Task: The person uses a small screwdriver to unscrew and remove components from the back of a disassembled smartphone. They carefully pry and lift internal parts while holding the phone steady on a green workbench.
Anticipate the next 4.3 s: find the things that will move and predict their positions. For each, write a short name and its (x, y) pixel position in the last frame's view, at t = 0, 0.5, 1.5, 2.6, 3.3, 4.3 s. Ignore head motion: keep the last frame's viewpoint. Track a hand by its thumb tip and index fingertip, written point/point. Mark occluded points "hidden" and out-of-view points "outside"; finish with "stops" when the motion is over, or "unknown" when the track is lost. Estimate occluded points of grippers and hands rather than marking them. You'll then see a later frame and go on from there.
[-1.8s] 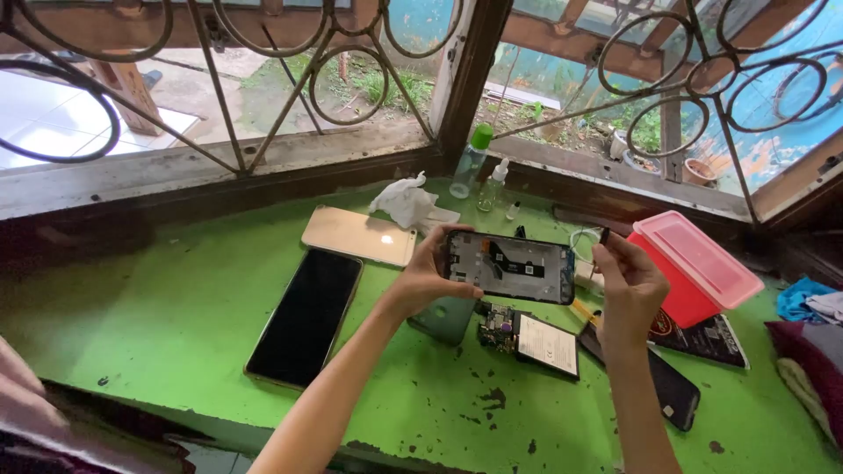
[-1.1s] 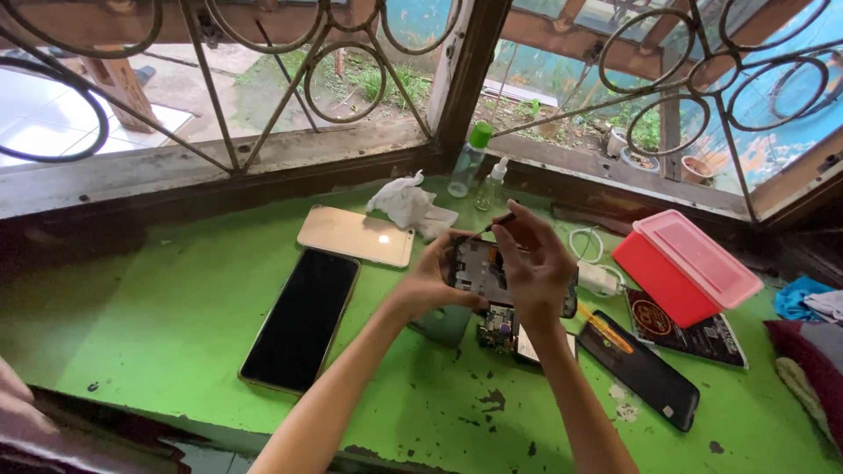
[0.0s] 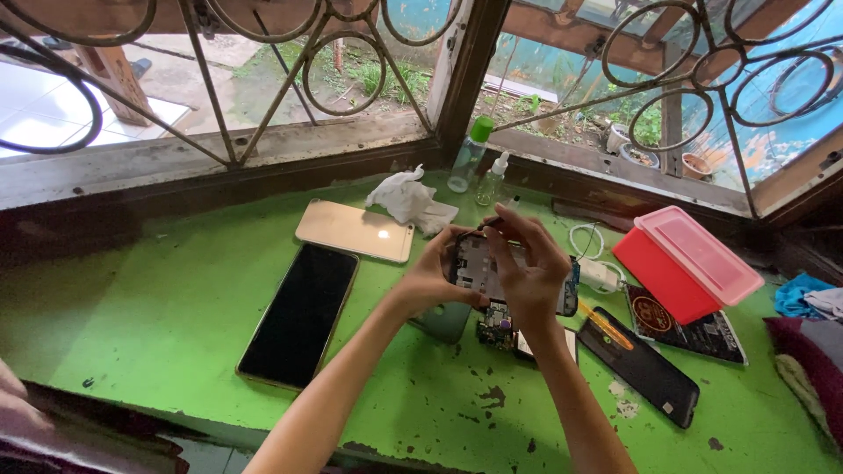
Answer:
right hand: (486, 233)/(498, 206) (478, 235)/(487, 212) (482, 232)/(487, 210) (483, 228)/(490, 218) stops

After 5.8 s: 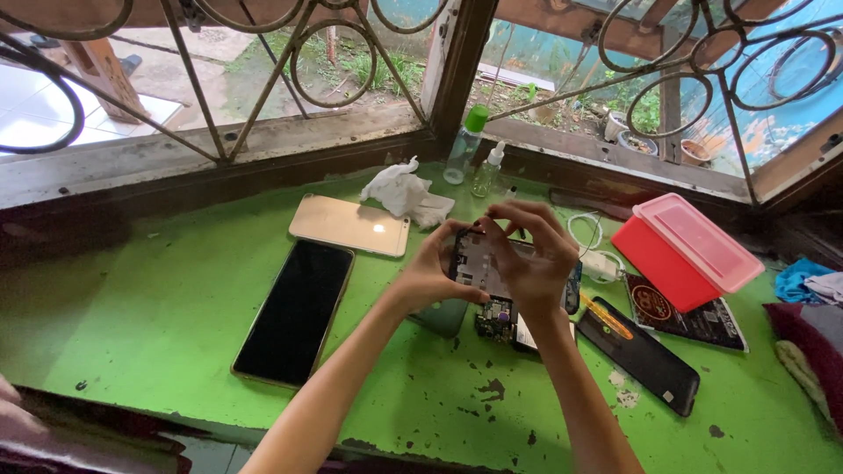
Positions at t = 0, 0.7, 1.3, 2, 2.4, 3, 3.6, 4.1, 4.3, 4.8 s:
right hand: (480, 218)/(491, 207) (476, 222)/(496, 199) (474, 225)/(486, 211) (477, 222)/(490, 210) (482, 222)/(491, 202) (481, 220)/(490, 207) (486, 222)/(491, 203) (480, 223)/(490, 207) (484, 223)/(501, 193) (479, 224)/(492, 211)

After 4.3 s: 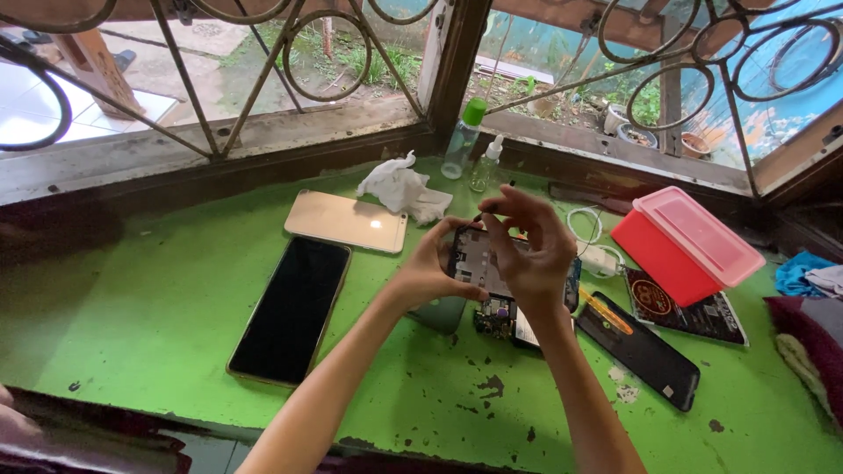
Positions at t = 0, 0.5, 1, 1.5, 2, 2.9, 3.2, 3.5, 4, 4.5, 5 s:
small black screwdriver: (485, 213) (487, 217) (485, 215) (489, 214) (488, 212) (493, 210) (497, 208) (502, 205) (496, 209) (490, 213) (482, 221)
right hand: (482, 218)/(499, 187) (477, 219)/(490, 206) (475, 220)/(487, 201) (487, 217)/(496, 192) (474, 221)/(494, 191) (489, 215)/(509, 182) (490, 214)/(513, 182) (497, 212)/(522, 178) (492, 215)/(514, 183) (484, 219)/(505, 188) (475, 226)/(484, 205)

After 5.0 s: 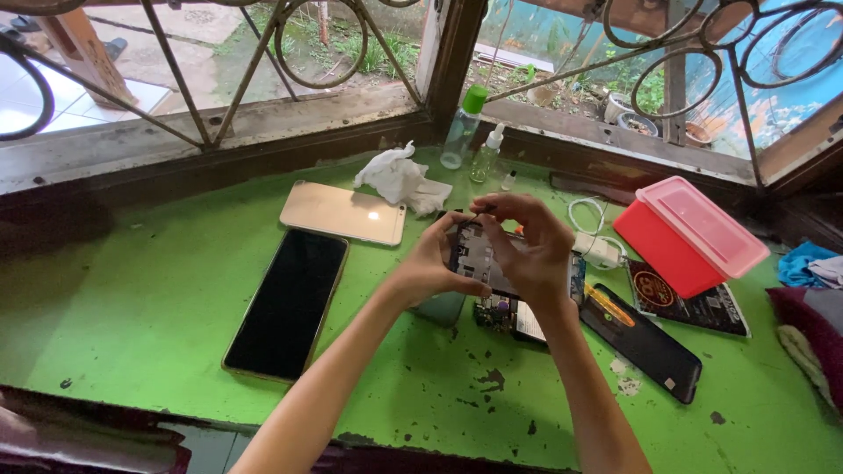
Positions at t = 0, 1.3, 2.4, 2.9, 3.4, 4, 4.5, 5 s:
small black screwdriver: (482, 212) (495, 204) (494, 209) (495, 209) (500, 211) (499, 207) (492, 200) (488, 201)
right hand: (475, 217)/(485, 196) (499, 205)/(509, 179) (494, 206)/(500, 190) (492, 205)/(506, 183) (486, 212)/(510, 192) (492, 206)/(512, 182) (467, 226)/(506, 170) (475, 229)/(503, 174)

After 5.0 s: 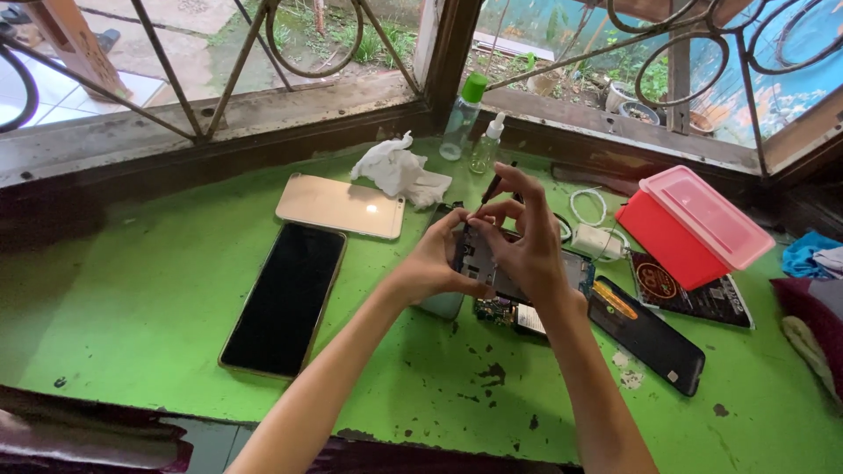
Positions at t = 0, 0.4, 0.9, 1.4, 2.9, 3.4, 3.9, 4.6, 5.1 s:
small black screwdriver: (489, 192) (492, 191) (512, 178) (507, 188) (509, 207) (499, 214) (489, 218) (498, 213) (500, 211)
left hand: (493, 298)/(487, 230) (492, 295)/(486, 237) (491, 298)/(488, 231) (491, 299)/(490, 227) (491, 305)/(493, 221) (492, 304)/(492, 221) (493, 294)/(487, 215) stops
right hand: (475, 221)/(503, 164) (474, 214)/(510, 159) (481, 214)/(544, 145) (493, 206)/(527, 160) (489, 216)/(526, 192) (483, 224)/(512, 207) (468, 221)/(492, 216) (484, 219)/(498, 210) (488, 219)/(515, 189)

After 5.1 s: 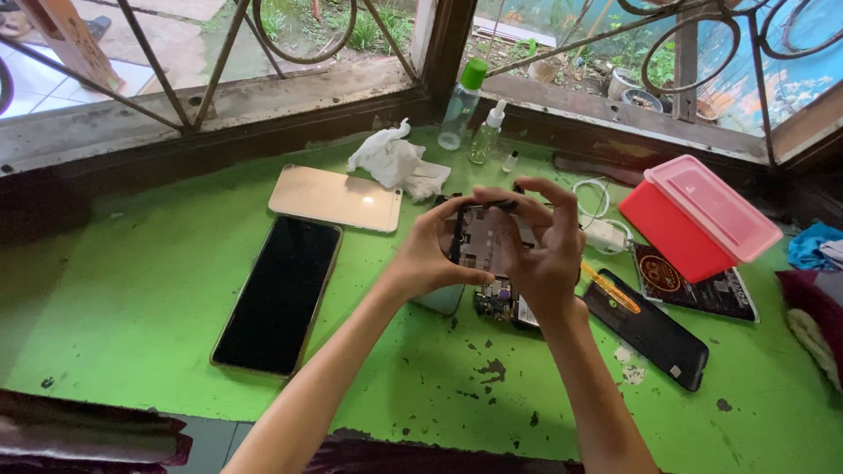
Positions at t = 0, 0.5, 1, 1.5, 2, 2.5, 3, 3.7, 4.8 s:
disassembled smartphone frame: (519, 245) (521, 250) (524, 254) (522, 252) (523, 257) stops
left hand: (489, 283)/(482, 205) (488, 288)/(486, 209) (491, 290)/(493, 210) (489, 294)/(488, 209) (496, 294)/(498, 211) (492, 293)/(494, 212) (491, 292)/(494, 213) (493, 293)/(500, 209) (500, 294)/(503, 213)
right hand: (488, 212)/(516, 180) (487, 214)/(498, 192) (498, 205)/(515, 182) (493, 208)/(504, 190) (495, 204)/(513, 195) (506, 205)/(535, 173) (487, 211)/(517, 195) (508, 199)/(524, 188) (517, 197)/(534, 175)

